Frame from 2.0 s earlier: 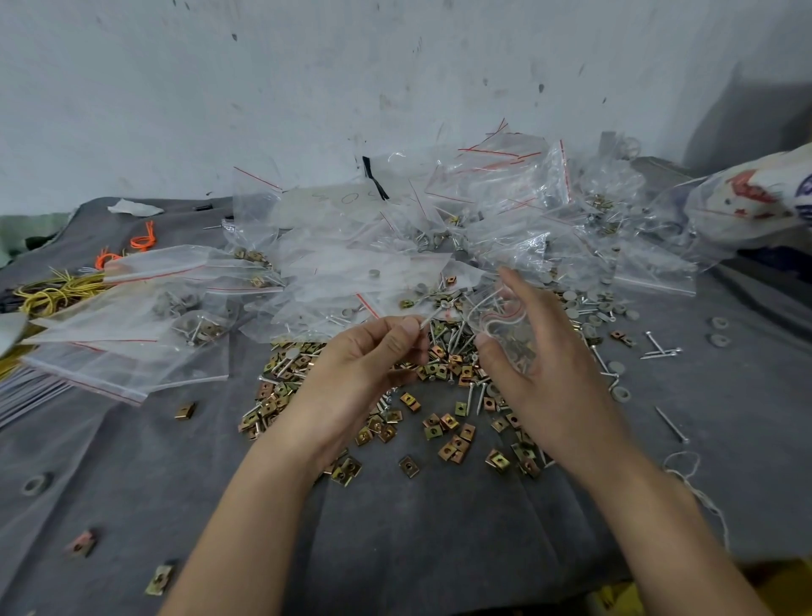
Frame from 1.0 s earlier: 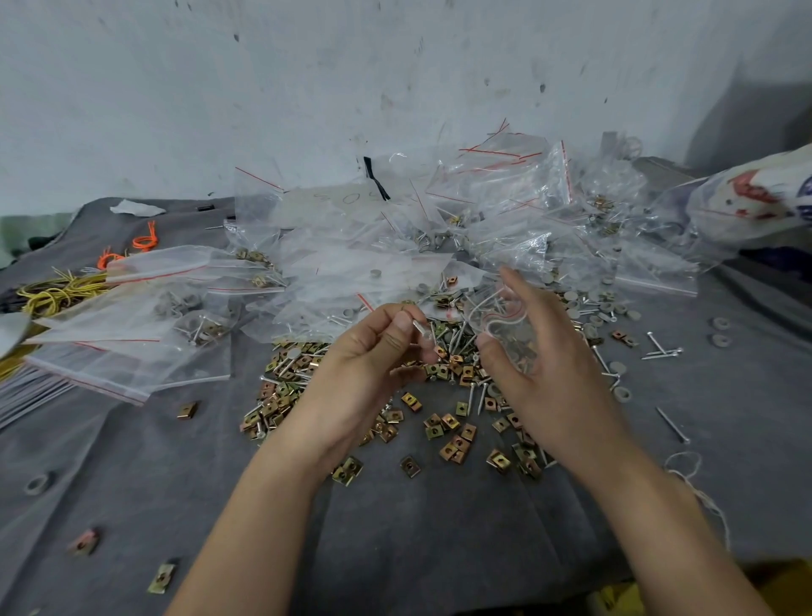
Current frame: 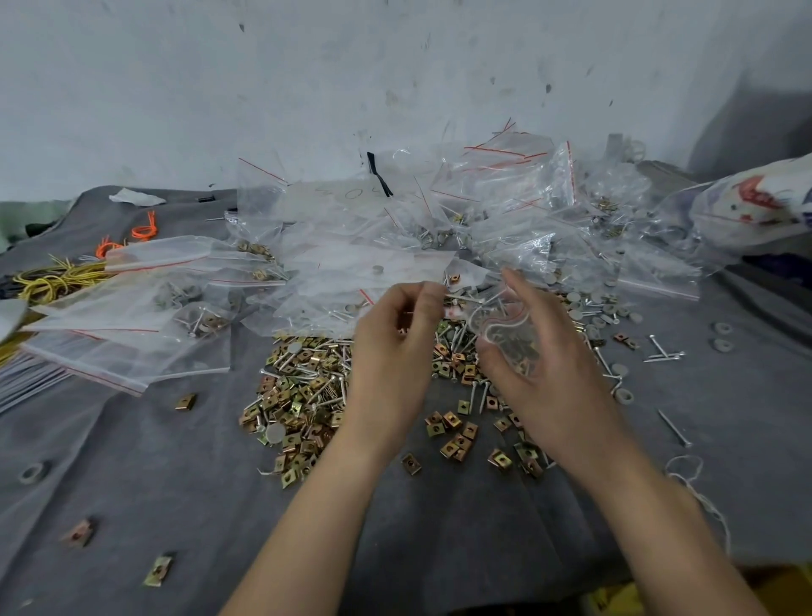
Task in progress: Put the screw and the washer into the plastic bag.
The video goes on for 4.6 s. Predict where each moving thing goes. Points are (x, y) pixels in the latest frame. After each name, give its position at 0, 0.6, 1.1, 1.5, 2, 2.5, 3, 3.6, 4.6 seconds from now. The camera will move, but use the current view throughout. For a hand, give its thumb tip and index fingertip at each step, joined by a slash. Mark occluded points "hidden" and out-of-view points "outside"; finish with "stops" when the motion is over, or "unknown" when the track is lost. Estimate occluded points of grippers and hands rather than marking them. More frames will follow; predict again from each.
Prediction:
silver screw: hidden hidden hidden hidden hidden (417, 334) (425, 332) (390, 317) (388, 292)
left hand: (436, 284)/(451, 299) (355, 319)/(362, 319) (348, 368)/(328, 383) (356, 383)/(338, 388) (380, 347)/(383, 353) (414, 341)/(407, 319) (418, 339)/(412, 317) (395, 316)/(405, 314) (389, 311)/(395, 296)

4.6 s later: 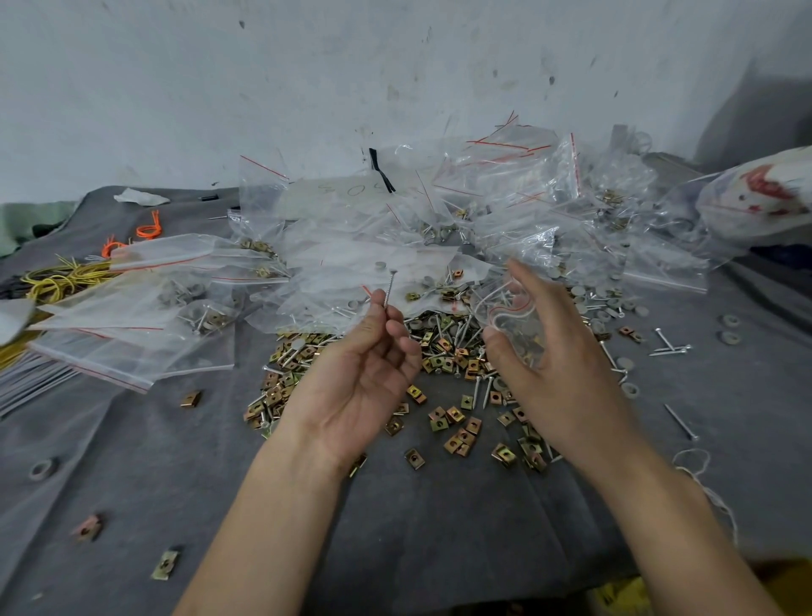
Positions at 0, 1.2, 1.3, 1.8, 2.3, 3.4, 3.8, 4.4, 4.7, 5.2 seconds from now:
small clear zip bag: (513, 318) (513, 317) (513, 317) (512, 318) (512, 318) (510, 318) (515, 319) (597, 306) (567, 300) (523, 318)
silver screw: (390, 287) (415, 314) (408, 309) (362, 305) (393, 284) (449, 298) hidden hidden hidden hidden
left hand: (391, 306)/(397, 291) (399, 303)/(397, 273) (397, 304)/(393, 271) (381, 313)/(369, 261) (381, 299)/(377, 270) (427, 292)/(427, 279) (449, 279)/(460, 242) (486, 404)/(483, 372) (484, 414)/(484, 380) (442, 382)/(447, 369)
right hand: (487, 329)/(508, 262) (491, 329)/(509, 259) (490, 329)/(508, 261) (488, 329)/(507, 262) (487, 331)/(505, 261) (486, 333)/(505, 262) (490, 333)/(513, 264) (588, 275)/(619, 228) (538, 305)/(574, 240) (500, 345)/(537, 251)

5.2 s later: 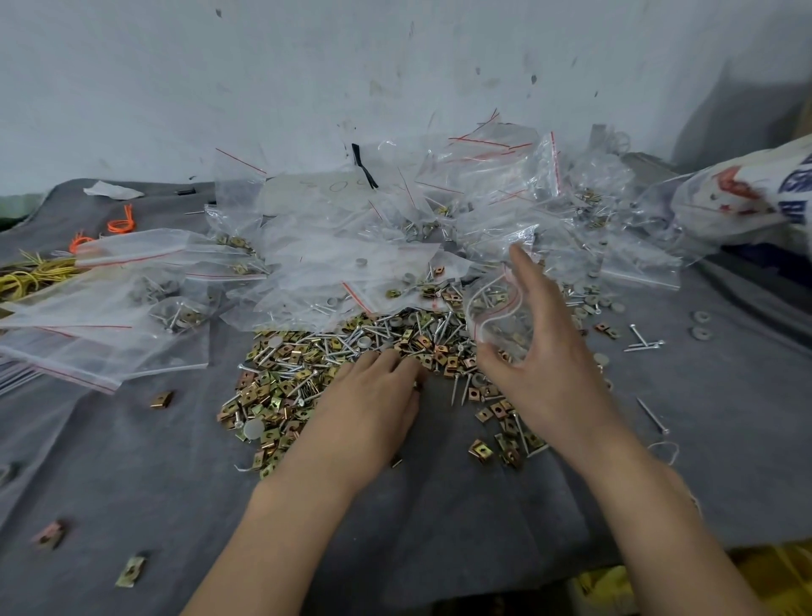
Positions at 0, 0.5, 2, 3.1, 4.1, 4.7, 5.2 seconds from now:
small clear zip bag: (500, 315) (498, 317) (465, 341) (470, 333) stops
brass clip washer: hidden hidden (429, 336) (379, 305) (388, 311) (397, 315) (397, 308)
left hand: (420, 379)/(425, 366) (411, 368)/(420, 347) (419, 336)/(435, 330) (382, 305)/(394, 289) (390, 326)/(392, 289) (396, 327)/(396, 292) (400, 318)/(396, 294)
right hand: (478, 341)/(513, 248) (473, 343)/(506, 256) (437, 355)/(435, 331) (440, 363)/(468, 266) (446, 362)/(468, 267) stops

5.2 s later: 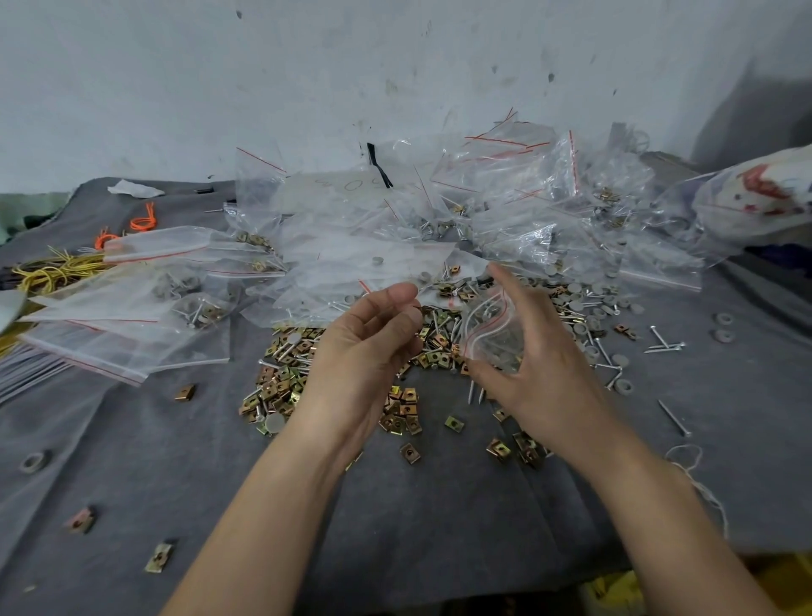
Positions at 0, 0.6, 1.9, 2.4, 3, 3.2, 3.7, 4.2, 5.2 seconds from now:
brass clip washer: (417, 306) (460, 283) hidden hidden hidden hidden hidden hidden hidden
brass clip washer: hidden hidden hidden hidden (425, 313) (425, 307) (414, 300) (416, 297) (436, 390)
left hand: (420, 316)/(417, 291) (457, 287)/(463, 270) (436, 356)/(434, 330) (435, 350)/(428, 338) (428, 320)/(426, 303) (423, 318)/(427, 300) (410, 307)/(426, 304) (412, 313)/(418, 295) (420, 326)/(418, 310)

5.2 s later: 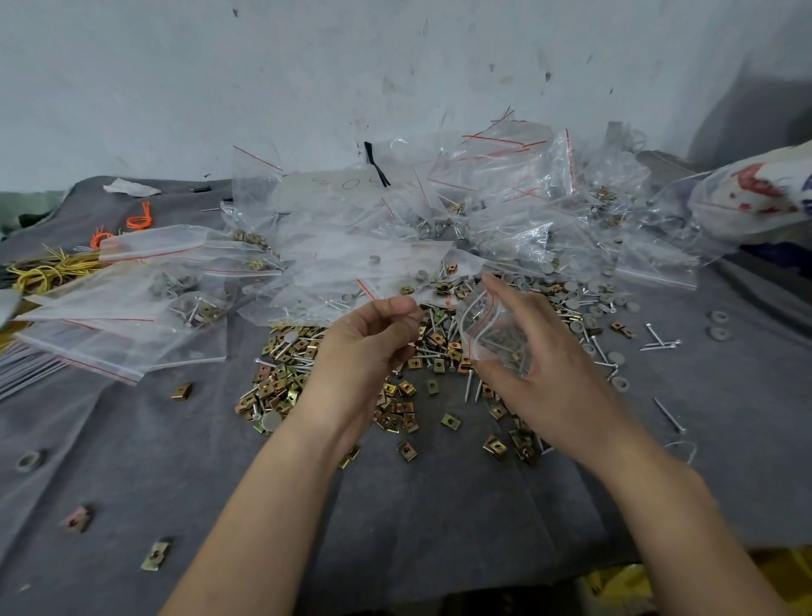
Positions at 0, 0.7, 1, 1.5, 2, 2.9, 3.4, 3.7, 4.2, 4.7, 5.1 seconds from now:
brass clip washer: (433, 387) (431, 327) (431, 298) (462, 289) hidden hidden hidden hidden hidden hidden hidden
brass clip washer: hidden hidden hidden hidden hidden hidden hidden hidden (394, 300) (369, 298) (373, 299)
left hand: (416, 324)/(415, 308) (440, 371)/(441, 359) (417, 298)/(434, 303) (447, 287)/(455, 279) (403, 368)/(406, 350) (418, 364)/(416, 362) (419, 355)/(418, 343) (425, 351)/(426, 345) (384, 298)/(402, 310) (371, 300)/(379, 297) (372, 313)/(370, 285)
right hand: (474, 352)/(482, 275) (477, 351)/(486, 272) (471, 355)/(483, 273) (480, 351)/(493, 266) (478, 348)/(494, 262) (480, 346)/(488, 263) (480, 346)/(488, 268) stops

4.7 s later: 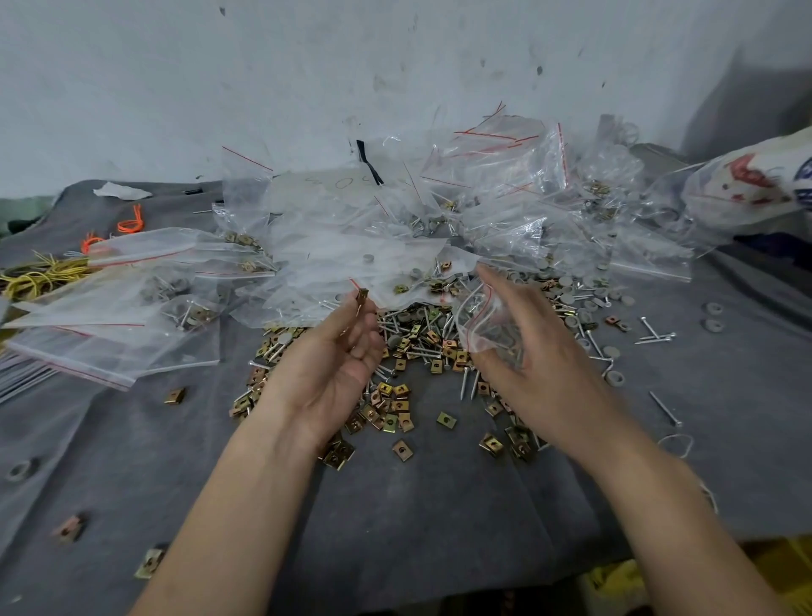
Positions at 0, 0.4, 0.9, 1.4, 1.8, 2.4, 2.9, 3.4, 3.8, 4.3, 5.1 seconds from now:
small clear zip bag: (488, 324) (487, 324) (485, 323) (494, 318) (495, 317) (491, 324) (486, 332) (490, 328) (491, 330) (494, 330) (510, 320)
brass clip washer: (362, 297) (365, 298) (476, 306) hidden hidden hidden hidden hidden hidden hidden hidden
brass clip washer: hidden hidden hidden hidden hidden (439, 316) (451, 320) (460, 315) (458, 320) (461, 318) (468, 311)
left hand: (363, 300)/(371, 296) (365, 313)/(362, 285) (462, 299)/(458, 273) (418, 320)/(422, 316) (447, 358)/(437, 343) (431, 318)/(443, 308) (444, 327)/(450, 317) (448, 313)/(454, 312) (448, 314)/(462, 321) (452, 313)/(464, 321) (464, 320)/(465, 307)
right hand: (475, 342)/(477, 264) (473, 343)/(477, 267) (468, 345)/(479, 261) (477, 339)/(492, 257) (479, 338)/(494, 257) (475, 343)/(462, 317) (455, 350)/(454, 314) (463, 333)/(454, 308) (465, 333)/(461, 320) (464, 332)/(461, 320) (476, 318)/(465, 303)

